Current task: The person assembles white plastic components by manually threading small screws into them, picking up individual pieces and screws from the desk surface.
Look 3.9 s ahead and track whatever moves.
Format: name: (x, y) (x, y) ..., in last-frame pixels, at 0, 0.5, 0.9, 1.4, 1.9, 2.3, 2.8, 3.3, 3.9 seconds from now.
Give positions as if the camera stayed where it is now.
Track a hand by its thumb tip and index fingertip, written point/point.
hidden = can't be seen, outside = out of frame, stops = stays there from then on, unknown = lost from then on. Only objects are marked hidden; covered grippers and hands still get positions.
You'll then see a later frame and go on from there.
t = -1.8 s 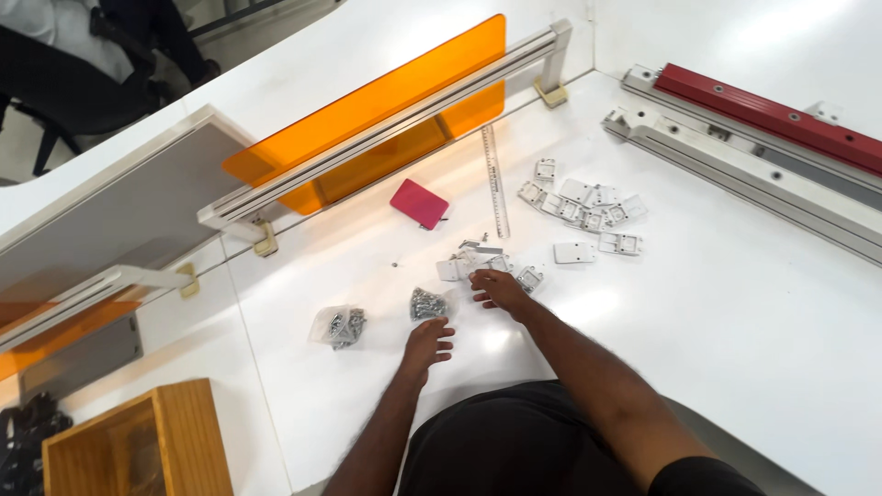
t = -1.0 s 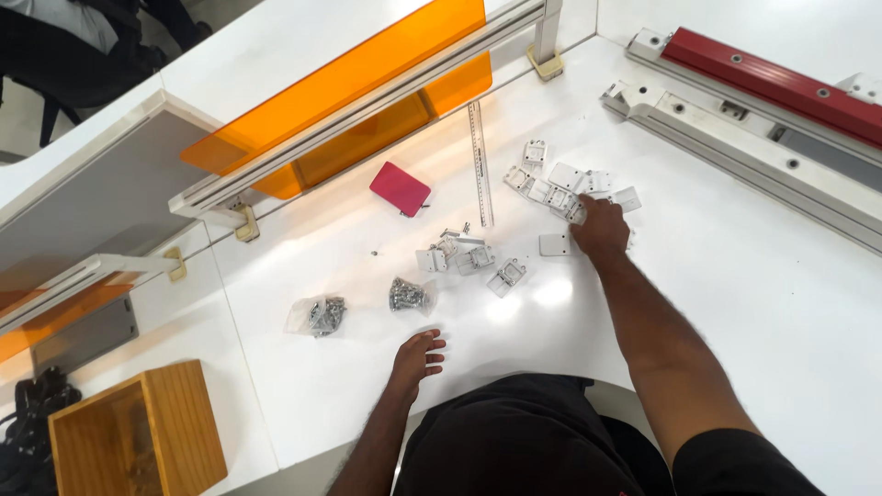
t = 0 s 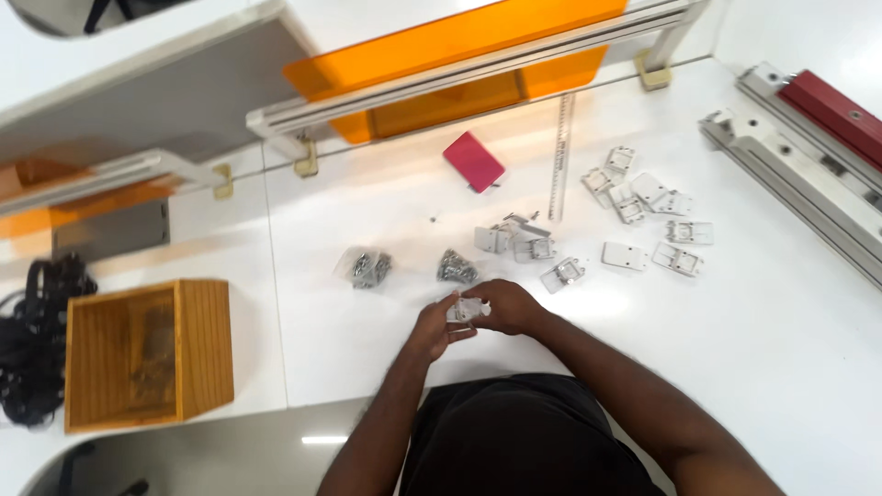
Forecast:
white plastic component: (467, 310) (379, 332) (375, 323) (376, 314) (422, 271) (441, 276) (439, 281) stops
small metal screw: (467, 189) (467, 189) (467, 189) (467, 189) (447, 271) (452, 279) (449, 288) hidden hidden
left hand: (451, 293)/(466, 299) (370, 324)/(387, 323) (368, 317)/(385, 317) (368, 310)/(386, 310) (413, 261)/(432, 261) (434, 258)/(454, 261) (438, 259)/(457, 264) (438, 260)/(457, 268) (442, 266)/(458, 274)
right hand: (473, 325)/(465, 297) (474, 220)/(474, 212) (471, 199)/(471, 181) (468, 196)/(467, 191) (446, 275)/(446, 264) (454, 287)/(454, 277) (451, 294)/(448, 288) (442, 286)/(461, 294) (450, 299)/(459, 298)

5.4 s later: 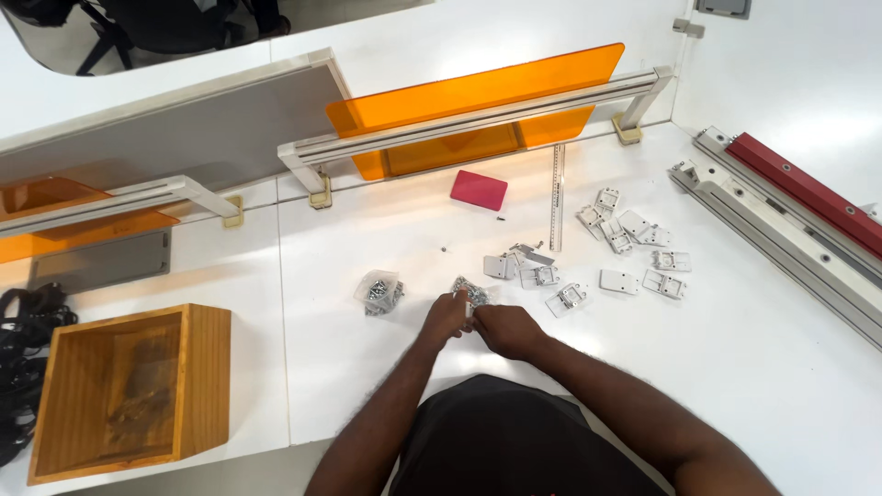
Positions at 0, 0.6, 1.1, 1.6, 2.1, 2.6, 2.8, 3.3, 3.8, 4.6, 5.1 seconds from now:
white plastic component: (469, 311) (470, 298) (473, 292) (468, 287) (476, 291) (451, 312) (444, 319) (421, 329) (397, 341) (480, 319) (481, 320)
small metal screw: (444, 248) (444, 248) (444, 248) (444, 248) (444, 248) (444, 248) (444, 248) (444, 248) (446, 243) (488, 306) (485, 312)
left hand: (463, 287)/(471, 305) (462, 274)/(469, 289) (467, 270)/(474, 286) (461, 263)/(471, 277) (469, 276)/(468, 274) (438, 296)/(450, 304) (433, 302)/(438, 304) (407, 317)/(416, 319) (373, 325)/(398, 331) (462, 295)/(479, 306) (466, 296)/(483, 307)
right hand: (476, 323)/(484, 325) (475, 309)/(482, 306) (477, 294)/(483, 304) (476, 296)/(484, 294) (470, 295)/(469, 305) (455, 322)/(462, 325) (445, 316)/(454, 335) (460, 266)/(465, 261) (442, 247)/(446, 245) (493, 316)/(488, 307) (487, 320)/(491, 314)

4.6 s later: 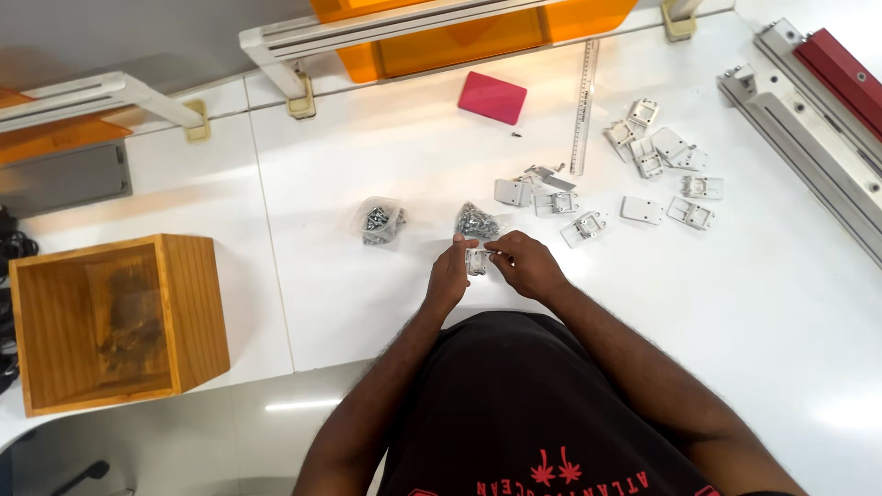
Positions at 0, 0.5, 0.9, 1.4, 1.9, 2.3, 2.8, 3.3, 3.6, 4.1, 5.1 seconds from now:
white plastic component: (477, 260) (477, 265) (478, 265) (480, 267) (474, 267) (477, 269) (472, 274) (468, 295) (478, 271) (468, 268) (482, 257)
left hand: (458, 235)/(477, 244) (462, 236)/(482, 245) (464, 236)/(481, 244) (466, 235)/(485, 248) (457, 234)/(482, 248) (463, 235)/(483, 249) (460, 237)/(480, 260) (465, 251)/(471, 280) (469, 238)/(475, 250) (460, 230)/(474, 247) (485, 253)/(478, 224)
right hand: (493, 259)/(487, 247) (486, 263)/(490, 256) (490, 259)/(487, 252) (486, 248)/(500, 261) (489, 264)/(485, 250) (485, 252)/(497, 259) (482, 269)/(488, 258) (478, 287)/(490, 281) (480, 250)/(487, 260) (476, 257)/(486, 250) (485, 234)/(485, 249)

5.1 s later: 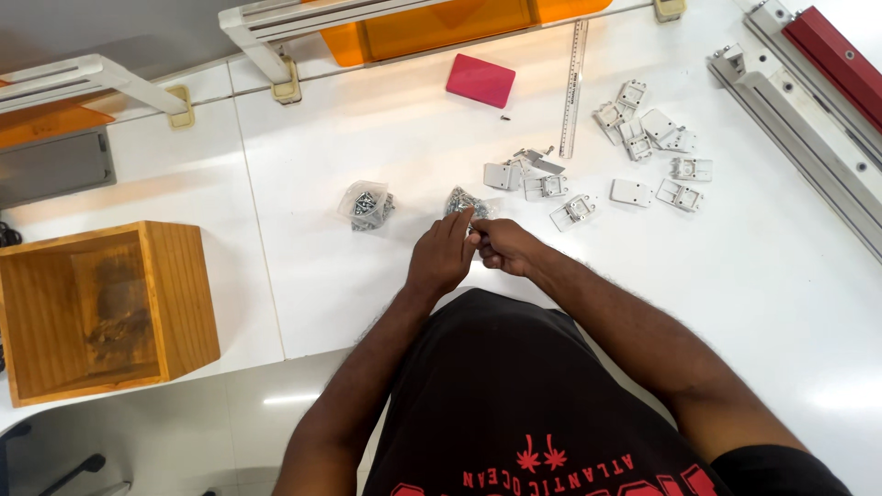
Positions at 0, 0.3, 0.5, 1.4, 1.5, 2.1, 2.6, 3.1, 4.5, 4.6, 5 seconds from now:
white plastic component: (471, 237) (469, 231) (443, 216) (476, 165) stops
white plastic component: (544, 186) (544, 186) (544, 186) (544, 186) (540, 189) (538, 228) (534, 239) (529, 240) (535, 225) (531, 227) (530, 231)
left hand: (476, 236)/(469, 207) (448, 219)/(456, 210) (414, 206)/(434, 209) (438, 213)/(436, 211) (439, 233)/(438, 231) (528, 240)/(531, 228) (529, 255)/(528, 243) (539, 253)/(536, 222) (538, 237)/(524, 216) (531, 235)/(520, 223) (522, 233)/(520, 229)
right hand: (477, 220)/(477, 234) (483, 213)/(480, 243) (507, 228)/(508, 255) (552, 213)/(560, 207) (541, 203)/(546, 201) (549, 239)/(546, 230) (547, 248)/(552, 245) (537, 235)/(533, 248) (544, 223)/(542, 240) (539, 229)/(536, 238) (543, 237)/(541, 237)

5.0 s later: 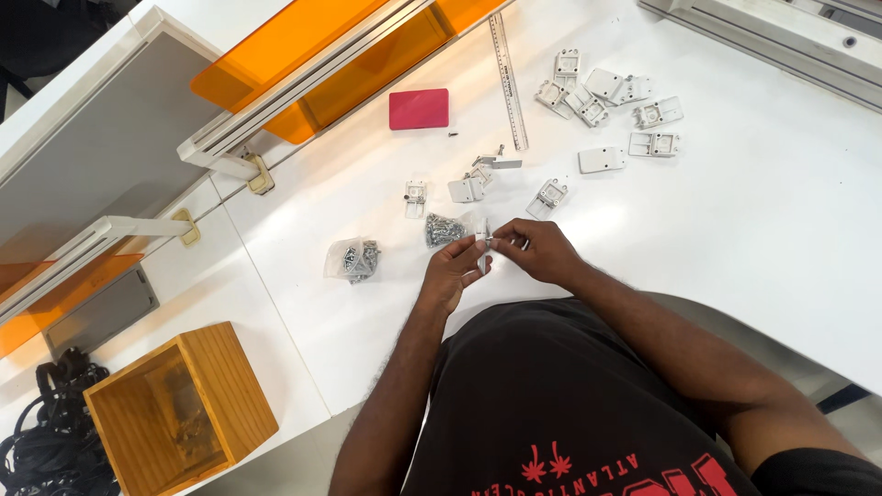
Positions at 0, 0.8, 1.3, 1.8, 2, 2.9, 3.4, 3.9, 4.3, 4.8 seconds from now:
white plastic component: (484, 241) (484, 239) (485, 235) (493, 229) (471, 224) (476, 234) (470, 254) (504, 219) (497, 199) (497, 199)
white plastic component: (506, 164) (506, 164) (506, 164) (506, 164) (506, 164) (506, 164) (506, 164) (506, 164) (506, 164) (461, 198)
left hand: (479, 244)/(483, 240) (498, 269)/(477, 219) (503, 253)/(476, 210) (509, 254)/(477, 206) (478, 247)/(464, 209) (480, 256)/(472, 217) (455, 245)/(473, 248) (463, 259)/(470, 265) (432, 290)/(440, 294) (445, 282)/(436, 267)
right hand: (496, 243)/(499, 242) (508, 258)/(506, 246) (512, 224)/(499, 240) (517, 219)/(509, 241) (514, 213)/(514, 238) (491, 230)/(494, 240) (486, 265)/(498, 261) (513, 221)/(524, 232) (507, 185)/(512, 167) (480, 211)/(479, 199)

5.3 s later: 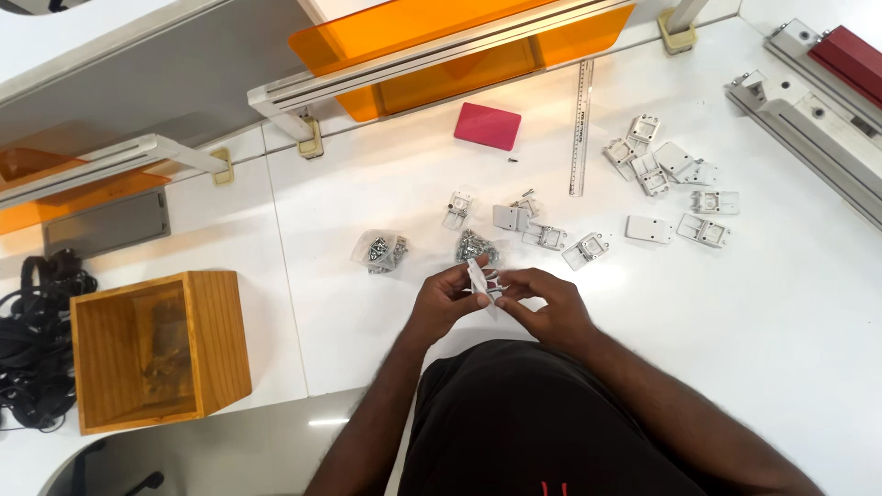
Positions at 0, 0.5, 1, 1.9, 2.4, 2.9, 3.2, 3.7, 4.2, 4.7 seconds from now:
white plastic component: (478, 280) (490, 299) (565, 248) (591, 175) stops
white plastic component: (649, 229) (649, 229) (649, 229) (619, 244) (457, 296) (414, 306) (407, 311) (413, 307) (436, 296) (439, 301)
small metal screw: hidden hidden hidden hidden hidden hidden hidden (504, 250) (523, 251) (539, 260)
left hand: (487, 297)/(486, 258) (492, 289)/(507, 290) (460, 279)/(466, 285) (479, 288)/(478, 290) (444, 276)/(462, 269) (407, 291)/(424, 285) (399, 297)/(416, 290) (404, 290)/(422, 284) (430, 277)/(447, 273) (432, 281)/(449, 277)
right hand: (500, 303)/(502, 277) (503, 301)/(503, 293) (564, 237)/(564, 250) (612, 241)/(615, 241) (472, 293)/(470, 286) (500, 247)/(500, 243) (490, 251)/(497, 237) (497, 257)/(503, 250) (523, 254)/(527, 253) (533, 259)/(538, 261)

